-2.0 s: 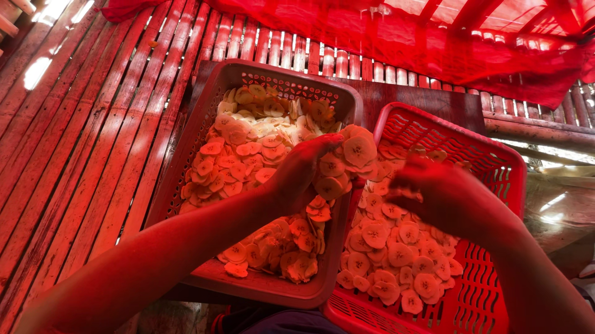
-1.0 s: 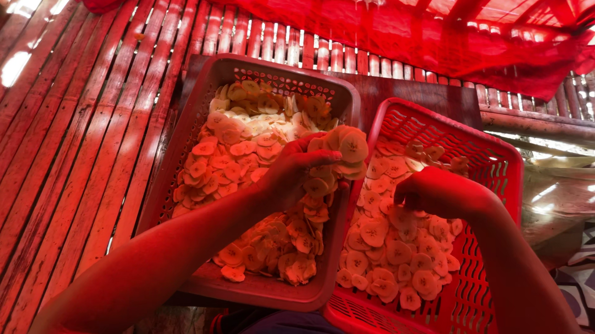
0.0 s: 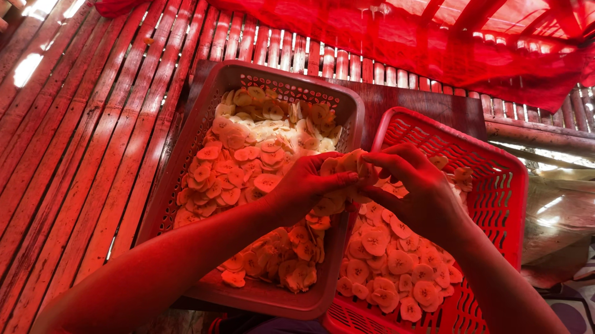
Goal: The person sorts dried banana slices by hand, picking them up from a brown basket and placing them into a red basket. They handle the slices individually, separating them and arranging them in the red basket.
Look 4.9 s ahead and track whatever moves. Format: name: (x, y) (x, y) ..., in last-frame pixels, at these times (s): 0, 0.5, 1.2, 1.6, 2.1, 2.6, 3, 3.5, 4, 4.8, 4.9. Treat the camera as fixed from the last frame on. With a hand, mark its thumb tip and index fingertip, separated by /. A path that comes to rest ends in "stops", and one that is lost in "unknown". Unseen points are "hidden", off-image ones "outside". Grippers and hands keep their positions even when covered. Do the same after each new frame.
banana slice: hidden hidden hidden (368, 175) (402, 164) hidden hidden hidden hidden hidden hidden
banana slice: hidden hidden hidden hidden hidden hidden hidden (352, 172) (412, 158) hidden hidden
left hand: (351, 175)/(361, 171) (345, 163)/(358, 162) (345, 176)/(358, 172) (354, 181)/(362, 178) (348, 176)/(359, 167) (349, 192)/(361, 175) (348, 192)/(357, 186) (346, 190)/(354, 185) (350, 183)/(360, 170) (348, 181)/(354, 175) (348, 185)/(356, 175)
right hand: (366, 194)/(368, 160) (436, 192)/(412, 176) (380, 200)/(377, 171) (368, 192)/(369, 169) (409, 168)/(406, 160) (366, 194)/(367, 165) (362, 190)/(362, 165) (361, 183)/(360, 163) (424, 153)/(422, 148) (397, 188)/(368, 171) (393, 186)/(371, 171)

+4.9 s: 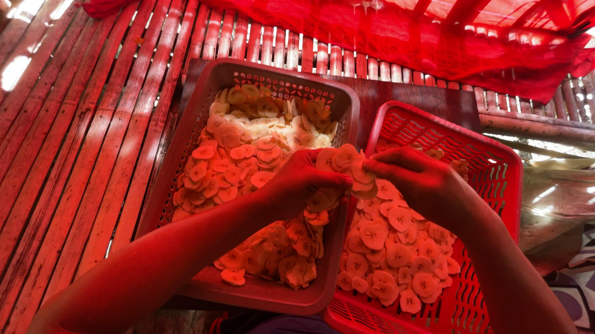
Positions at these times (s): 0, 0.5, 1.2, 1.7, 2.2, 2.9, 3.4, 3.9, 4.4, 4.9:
banana slice: hidden hidden hidden hidden hidden hidden hidden (360, 171) (381, 154) hidden
left hand: (346, 180)/(353, 169) (344, 177)/(349, 169) (339, 165)/(343, 165) (344, 178)/(351, 167) (343, 181)/(350, 167) (347, 181)/(354, 169) (341, 183)/(351, 166) (346, 188)/(357, 167) (347, 185)/(356, 168) (339, 161)/(350, 164)
right hand: (390, 179)/(368, 165) (381, 184)/(369, 168) (398, 170)/(398, 162) (366, 191)/(361, 173) (379, 177)/(378, 164) (434, 150)/(433, 147) (372, 195)/(366, 174) (376, 184)/(372, 169) (403, 158)/(399, 150) (404, 151)/(404, 147)

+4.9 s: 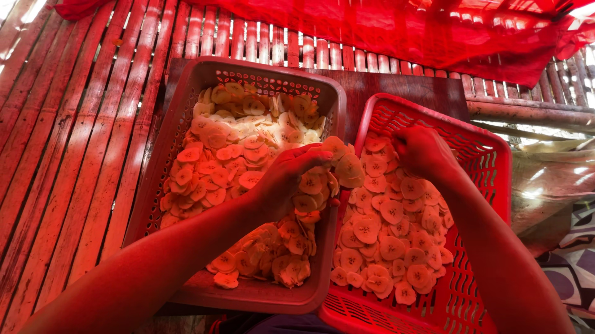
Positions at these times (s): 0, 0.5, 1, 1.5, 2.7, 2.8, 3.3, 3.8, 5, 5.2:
banana slice: hidden hidden hidden (339, 164) (401, 121) (396, 141) hidden hidden hidden hidden
banana slice: hidden hidden hidden hidden hidden hidden hidden hidden (349, 151) (385, 137)
left hand: (326, 155)/(337, 158) (329, 156)/(337, 163) (320, 144)/(337, 168) (324, 148)/(330, 165) (331, 157)/(328, 140) (332, 158)/(330, 142) (333, 156)/(334, 149) (313, 137)/(338, 148) (332, 161)/(349, 154) (324, 154)/(338, 150)
right hand: (393, 141)/(393, 137) (351, 170)/(358, 154) (353, 174)/(353, 164) (347, 175)/(351, 164) (412, 129)/(415, 122) (405, 139)/(406, 138) (376, 156)/(368, 146) (393, 149)/(395, 144) (364, 152)/(359, 143) (402, 139)/(400, 129)

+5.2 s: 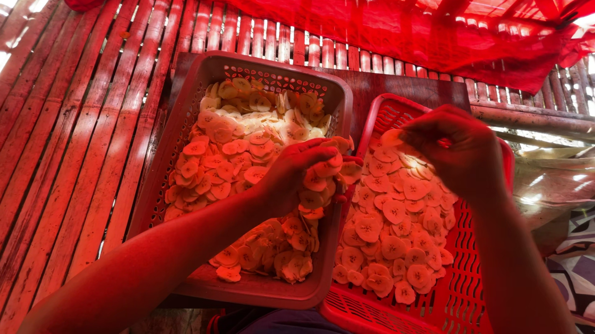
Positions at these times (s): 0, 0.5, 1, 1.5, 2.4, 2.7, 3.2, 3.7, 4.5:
banana slice: hidden hidden hidden hidden (339, 143) (340, 139) (338, 151) (331, 159) hidden
left hand: (332, 153)/(345, 150) (322, 136)/(340, 155) (298, 117)/(328, 128) (313, 150)/(309, 105) (306, 155)/(322, 111) (300, 129)/(325, 110) (294, 106)/(331, 114) (294, 119)/(309, 102) (327, 148)/(334, 124)
right hand: (409, 141)/(407, 131) (406, 158)/(400, 146) (321, 194)/(318, 170) (342, 164)/(334, 146) (398, 133)/(391, 125) (383, 127)/(390, 119) (351, 149)/(349, 125) (345, 159)/(337, 145) (357, 139)/(354, 125)

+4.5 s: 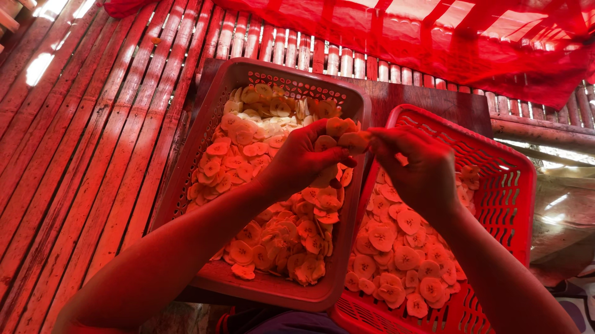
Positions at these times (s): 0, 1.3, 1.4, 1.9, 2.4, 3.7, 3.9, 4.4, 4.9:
banana slice: hidden hidden hidden (342, 161) (415, 180) hidden hidden hidden hidden
left hand: (344, 152)/(352, 129) (348, 154)/(362, 145) (347, 151)/(363, 146) (332, 139)/(363, 164) (331, 135)/(366, 153) (328, 150)/(340, 117) (329, 157)/(345, 127) (340, 148)/(353, 140) (342, 139)/(355, 145)
right hand: (375, 144)/(373, 131) (394, 174)/(398, 168) (399, 169)/(391, 161) (354, 184)/(343, 154) (421, 177)/(420, 168) (345, 179)/(351, 147) (348, 175)/(360, 158) (370, 156)/(370, 144) (362, 162)/(360, 144)

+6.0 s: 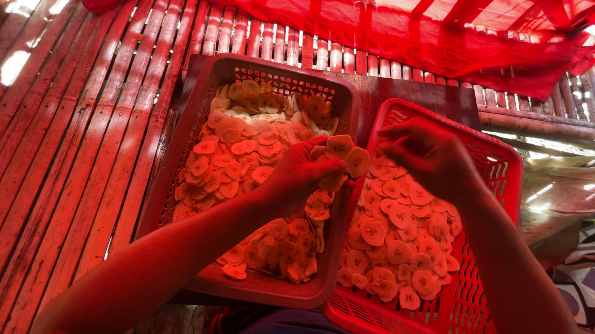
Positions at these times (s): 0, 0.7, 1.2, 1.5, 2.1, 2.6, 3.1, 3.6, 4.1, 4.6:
banana slice: hidden (346, 148) (355, 163) (375, 154) (435, 165) hidden hidden hidden hidden hidden
banana slice: hidden hidden hidden hidden (363, 172) (371, 174) (462, 166) hidden hidden hidden
banana slice: hidden hidden hidden hidden hidden hidden hidden (361, 179) (358, 174) (446, 157)
left hand: (342, 162)/(348, 144) (340, 157)/(340, 150) (350, 176)/(352, 161) (348, 175)/(354, 154) (353, 173)/(357, 165) (354, 173)/(366, 169) (337, 165)/(351, 151) (345, 174)/(362, 156) (343, 176)/(359, 150) (346, 178)/(360, 151)
right hand: (388, 151)/(383, 137) (390, 146)/(391, 140) (373, 165)/(370, 156) (398, 156)/(393, 146) (452, 162)/(449, 155) (391, 178)/(381, 157) (454, 174)/(460, 169) (399, 163)/(396, 151) (368, 181)/(369, 171) (459, 162)/(458, 154)

